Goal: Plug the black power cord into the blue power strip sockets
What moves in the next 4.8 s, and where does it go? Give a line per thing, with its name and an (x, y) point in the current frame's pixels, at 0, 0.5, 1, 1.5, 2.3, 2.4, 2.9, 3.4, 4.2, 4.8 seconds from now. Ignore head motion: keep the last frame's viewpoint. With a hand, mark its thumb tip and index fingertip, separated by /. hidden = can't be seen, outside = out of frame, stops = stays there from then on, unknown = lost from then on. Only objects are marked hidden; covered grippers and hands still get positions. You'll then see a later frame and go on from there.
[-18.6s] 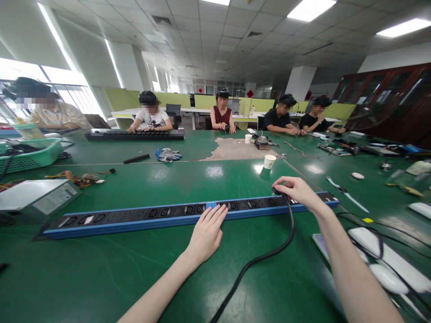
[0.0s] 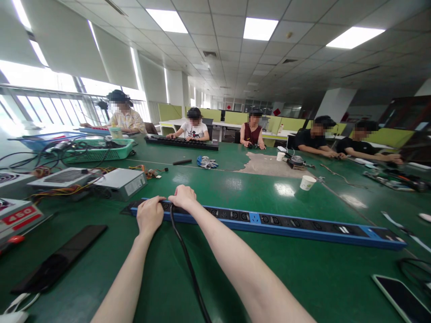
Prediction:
black power cord with plug: (173, 204) (173, 204) (168, 206) (167, 207) (174, 207) (174, 207) (176, 207) (169, 206) (188, 181) (212, 186)
right hand: (170, 199)/(176, 197) (172, 197)/(176, 196) (170, 199)/(175, 198) (174, 202)/(175, 200) (184, 216)/(178, 199) (185, 216)/(178, 199) (185, 220)/(180, 200) (169, 207)/(176, 200) (183, 182)/(183, 181) (210, 189)/(207, 184)

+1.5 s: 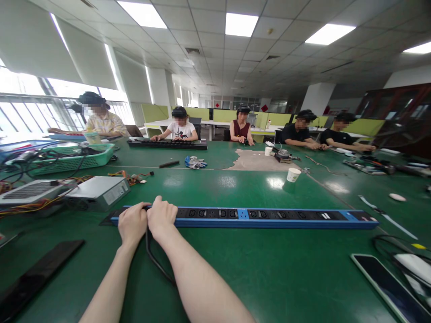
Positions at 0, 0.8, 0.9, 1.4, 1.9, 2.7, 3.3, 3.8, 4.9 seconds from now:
black power cord with plug: (149, 213) (155, 212) (155, 212) (157, 212) (151, 211) (169, 184) (194, 186) (183, 208) (174, 207)
right hand: (156, 206)/(158, 204) (167, 220)/(159, 203) (168, 220)/(160, 203) (169, 224)/(162, 204) (150, 212)/(159, 205) (162, 186)/(163, 184) (193, 190)/(190, 185) (180, 195)/(174, 201) (168, 198)/(171, 199)

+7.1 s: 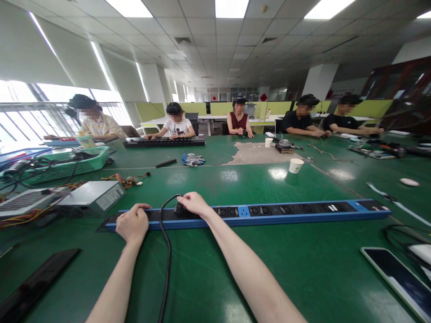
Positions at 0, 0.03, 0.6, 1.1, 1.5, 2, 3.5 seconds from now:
black power cord with plug: (181, 207) (181, 207) (179, 210) (178, 209) (179, 209) (188, 196) (217, 209)
left hand: (140, 209)/(146, 206) (140, 209)/(146, 206) (140, 210)/(146, 207) (140, 209)/(146, 207) (142, 210)/(148, 207) (142, 210)/(148, 207) (199, 205)/(199, 205)
right hand: (177, 199)/(182, 206) (177, 199)/(182, 206) (175, 200)/(182, 206) (174, 208)/(184, 208) (175, 203)/(182, 207) (186, 185)/(188, 192) (213, 205)/(217, 203)

